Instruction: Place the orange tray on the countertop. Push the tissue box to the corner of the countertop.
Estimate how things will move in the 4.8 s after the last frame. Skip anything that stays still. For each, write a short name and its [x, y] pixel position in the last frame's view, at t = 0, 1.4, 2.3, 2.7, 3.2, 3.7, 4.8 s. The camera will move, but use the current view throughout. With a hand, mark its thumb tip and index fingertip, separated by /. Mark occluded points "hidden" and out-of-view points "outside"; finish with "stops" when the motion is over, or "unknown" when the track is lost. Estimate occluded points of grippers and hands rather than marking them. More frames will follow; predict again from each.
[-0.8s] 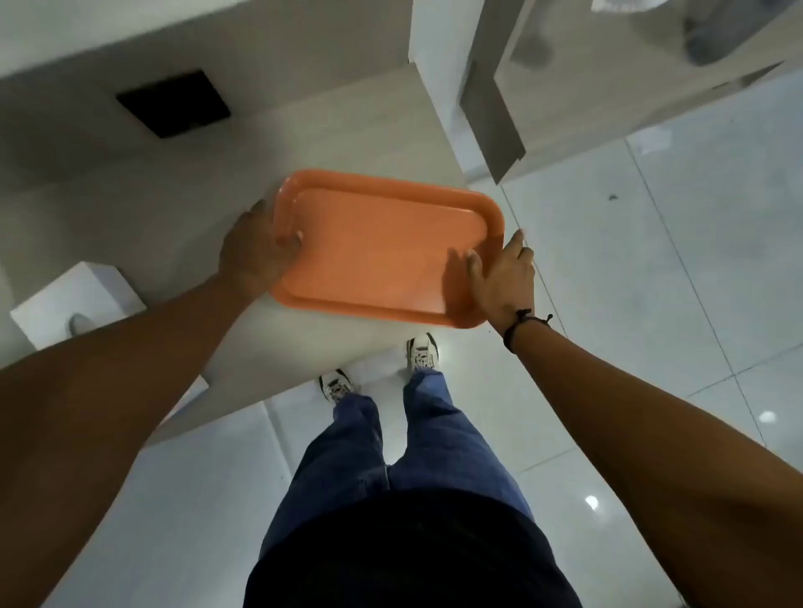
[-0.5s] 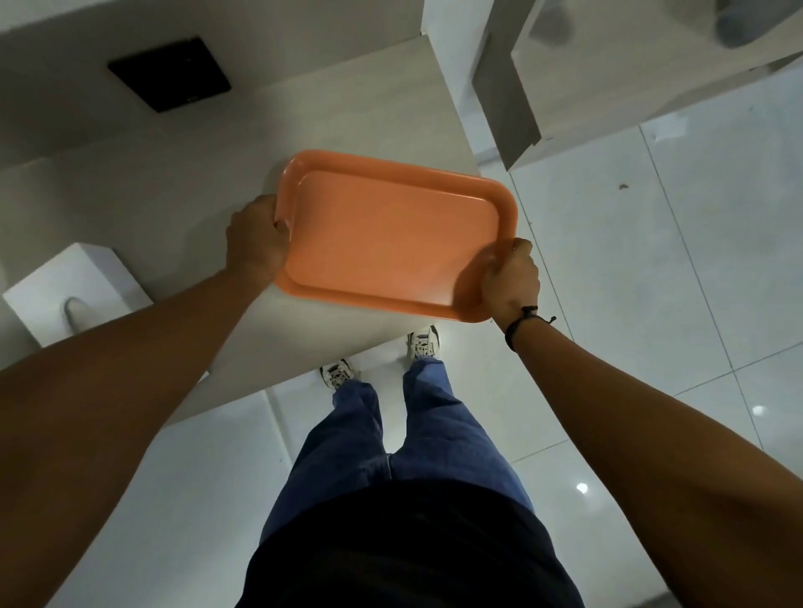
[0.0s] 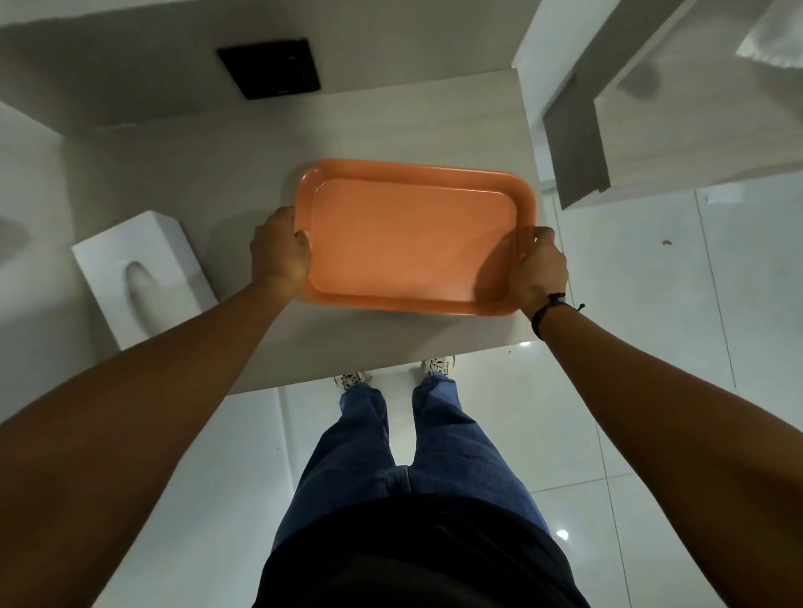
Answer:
orange plastic tray: [414, 238] [359, 209] [349, 158] stops
white tissue box: [148, 291] [148, 291] [148, 291] [148, 291] [148, 291] [122, 277] [72, 186]
left hand: [296, 234]/[296, 222] [337, 324]/[290, 280] [336, 273]/[281, 227] [318, 261]/[251, 218] [203, 308]/[110, 322] [194, 293]/[100, 295] [159, 278]/[98, 261]
right hand: [525, 239]/[528, 241] [429, 302]/[439, 258] [415, 252]/[428, 204] [373, 263]/[387, 202] [271, 329]/[246, 278] [272, 327]/[245, 278] [153, 214]/[178, 200]

